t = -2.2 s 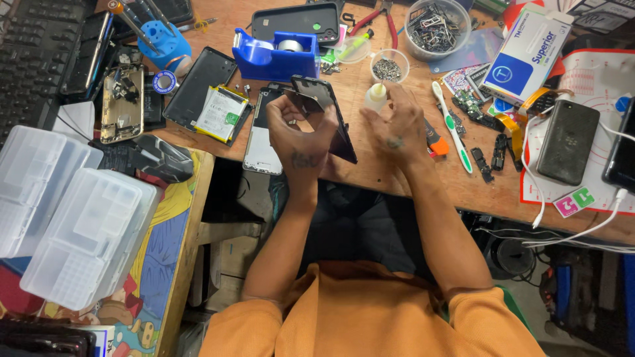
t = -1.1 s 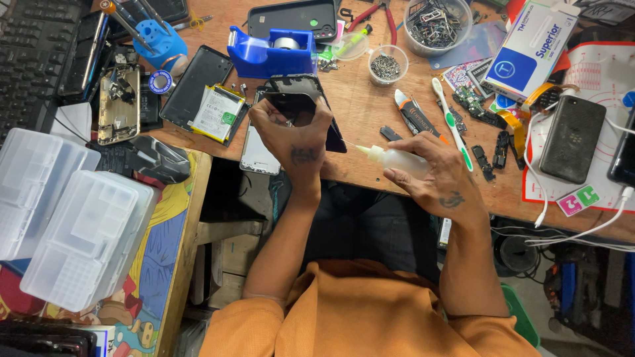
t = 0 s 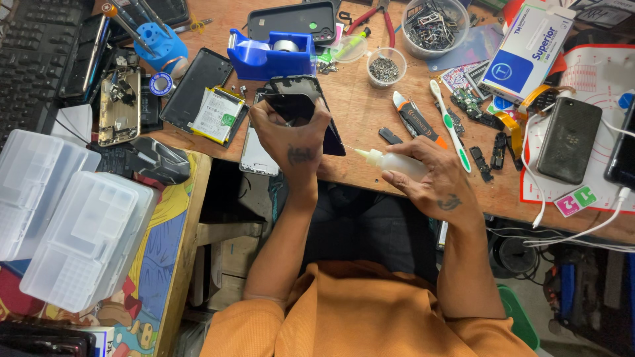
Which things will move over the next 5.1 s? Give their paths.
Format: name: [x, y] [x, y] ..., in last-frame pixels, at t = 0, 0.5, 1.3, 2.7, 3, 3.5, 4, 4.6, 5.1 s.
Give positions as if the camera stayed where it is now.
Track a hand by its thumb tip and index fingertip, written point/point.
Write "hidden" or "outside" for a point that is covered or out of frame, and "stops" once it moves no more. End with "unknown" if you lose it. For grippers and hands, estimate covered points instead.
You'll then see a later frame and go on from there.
small clear squeeze bottle with needle tip: [397, 164] [417, 155] [365, 108] stops
black phone screen with orange flex cable: [292, 108] [284, 106] [335, 142] [346, 160] [344, 145] [321, 130] [305, 138] [292, 134] [288, 133]
black phone frame with silver inner plate: [320, 111] [312, 105] [348, 136] [400, 152] [406, 154] [406, 161] [412, 162] [414, 160] [400, 157]
left hand: [322, 103]/[288, 107] [314, 98]/[277, 95] [351, 160]/[328, 114] [352, 175]/[346, 112] [339, 163]/[336, 104] [319, 136]/[332, 160] [342, 149]/[345, 154] [320, 146]/[321, 143] [319, 151]/[318, 144]
right hand: [383, 175]/[389, 150] [404, 159]/[409, 134] [378, 123]/[390, 82] [382, 185]/[405, 124] [388, 189]/[415, 128] [393, 189]/[425, 136] [417, 186]/[440, 134] [422, 182]/[441, 129] [400, 172]/[446, 130]

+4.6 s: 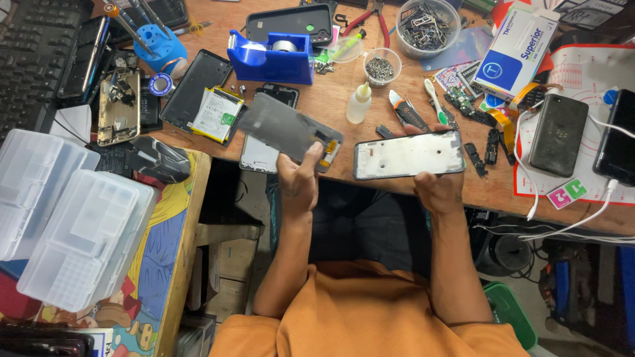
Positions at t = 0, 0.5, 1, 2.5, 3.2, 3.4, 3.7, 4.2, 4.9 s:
black phone screen with orange flex cable: [290, 132] [285, 131] [323, 138] [369, 180] stops
black phone frame with silver inner plate: [409, 156] [395, 154] [389, 158] [364, 145] stops
left hand: [317, 143]/[318, 141] [316, 148]/[315, 141] [347, 172]/[350, 176] [370, 212]/[356, 152] [368, 213]/[357, 152] [367, 213]/[358, 153] [368, 213]/[359, 152] [366, 214]/[360, 152] [360, 209]/[358, 148]
right hand: [418, 175]/[435, 125] [396, 167]/[439, 126] [395, 172]/[419, 144] [408, 162]/[402, 167] [402, 166]/[402, 171] [402, 166]/[402, 173] [402, 167]/[403, 174] [401, 167]/[401, 173] [398, 162]/[398, 169]

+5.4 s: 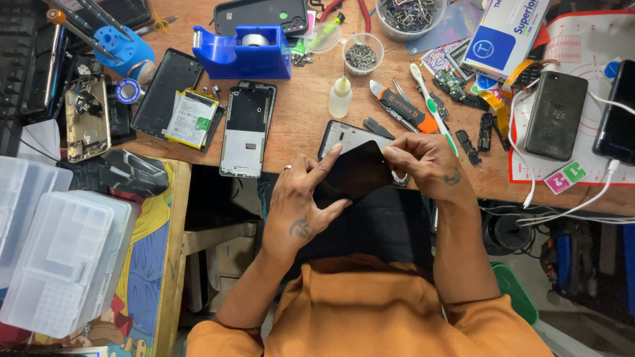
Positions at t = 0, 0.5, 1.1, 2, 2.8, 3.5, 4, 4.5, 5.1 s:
small clear squeeze bottle with needle tip: [340, 99] [340, 99] [340, 99] [340, 99] [341, 96] [404, 152] [402, 151] [405, 153] [415, 144]
black phone screen with orange flex cable: [354, 175] [351, 173] [349, 172] [349, 167] [329, 156] [324, 152] stops
left hand: [345, 206]/[339, 143] [347, 208]/[334, 145] [345, 205]/[331, 143] [355, 196]/[338, 133] [341, 183]/[312, 133] [337, 177]/[307, 125] stops
right hand: [387, 153]/[386, 160] [390, 154]/[383, 156] [383, 155]/[380, 158] [379, 155]/[374, 157] [332, 112]/[344, 76] [392, 160]/[397, 138] [390, 158]/[394, 138] [393, 160]/[396, 140] [405, 144]/[409, 126]

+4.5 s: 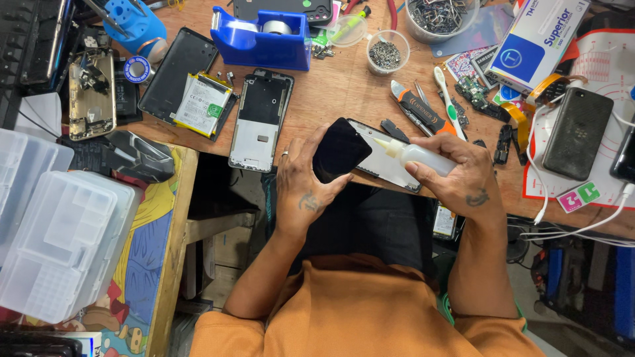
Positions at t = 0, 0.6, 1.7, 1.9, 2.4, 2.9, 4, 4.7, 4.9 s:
small clear squeeze bottle with needle tip: [422, 159] [432, 150] [360, 84] stops
black phone screen with orange flex cable: [340, 151] [336, 148] [349, 157] [350, 157] [352, 161] stops
left hand: [350, 179]/[324, 123] [349, 177]/[320, 121] [352, 188]/[339, 126] [355, 188]/[341, 126] [355, 193]/[346, 128] [361, 195]/[354, 130] stops
right hand: [408, 165]/[413, 144] [423, 150]/[428, 130] [371, 136]/[373, 142] [373, 138]/[373, 143] [376, 142]/[379, 149] [385, 146]/[385, 151] [382, 147]/[382, 153] [383, 153]/[381, 154] [386, 152]/[383, 155]

